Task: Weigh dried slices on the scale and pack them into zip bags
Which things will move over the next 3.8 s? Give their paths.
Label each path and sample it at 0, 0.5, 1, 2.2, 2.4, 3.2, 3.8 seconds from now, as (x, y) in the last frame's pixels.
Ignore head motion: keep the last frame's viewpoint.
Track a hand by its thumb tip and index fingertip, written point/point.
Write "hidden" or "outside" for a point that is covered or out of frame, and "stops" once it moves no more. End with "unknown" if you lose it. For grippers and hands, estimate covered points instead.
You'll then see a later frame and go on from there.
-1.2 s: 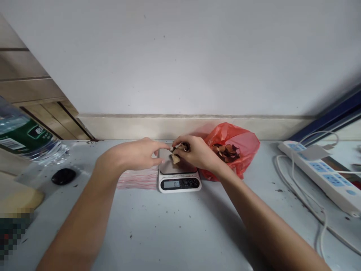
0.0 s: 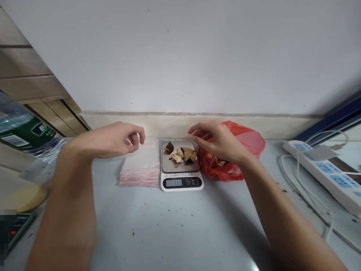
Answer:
single dark dried slice: (169, 148) (169, 148) (169, 147) (210, 134) (212, 135) hidden hidden
clear zip bag: (141, 160) (144, 146) (142, 145) (149, 149) (150, 148) (171, 141) (170, 138)
left hand: (133, 150)/(138, 150) (146, 136)/(145, 133) (141, 136)/(141, 132) (149, 144)/(152, 138) (151, 144)/(154, 139) (176, 127)/(167, 122) (179, 158)/(177, 116)
right hand: (192, 138)/(188, 138) (180, 143)/(171, 138) (170, 150)/(167, 137) (212, 136)/(212, 137) (216, 138)/(214, 140) (181, 137)/(180, 145) (176, 125)/(188, 129)

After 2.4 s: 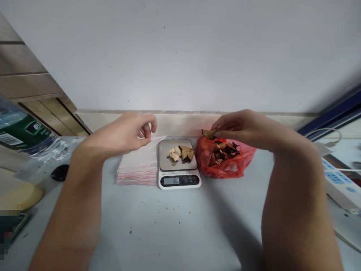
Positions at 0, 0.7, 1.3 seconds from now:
clear zip bag: (147, 146) (168, 139) (167, 136)
left hand: (147, 143)/(150, 137) (173, 125)/(163, 120) (176, 156)/(174, 114)
right hand: (213, 136)/(211, 138) (178, 135)/(177, 143) (172, 123)/(184, 127)

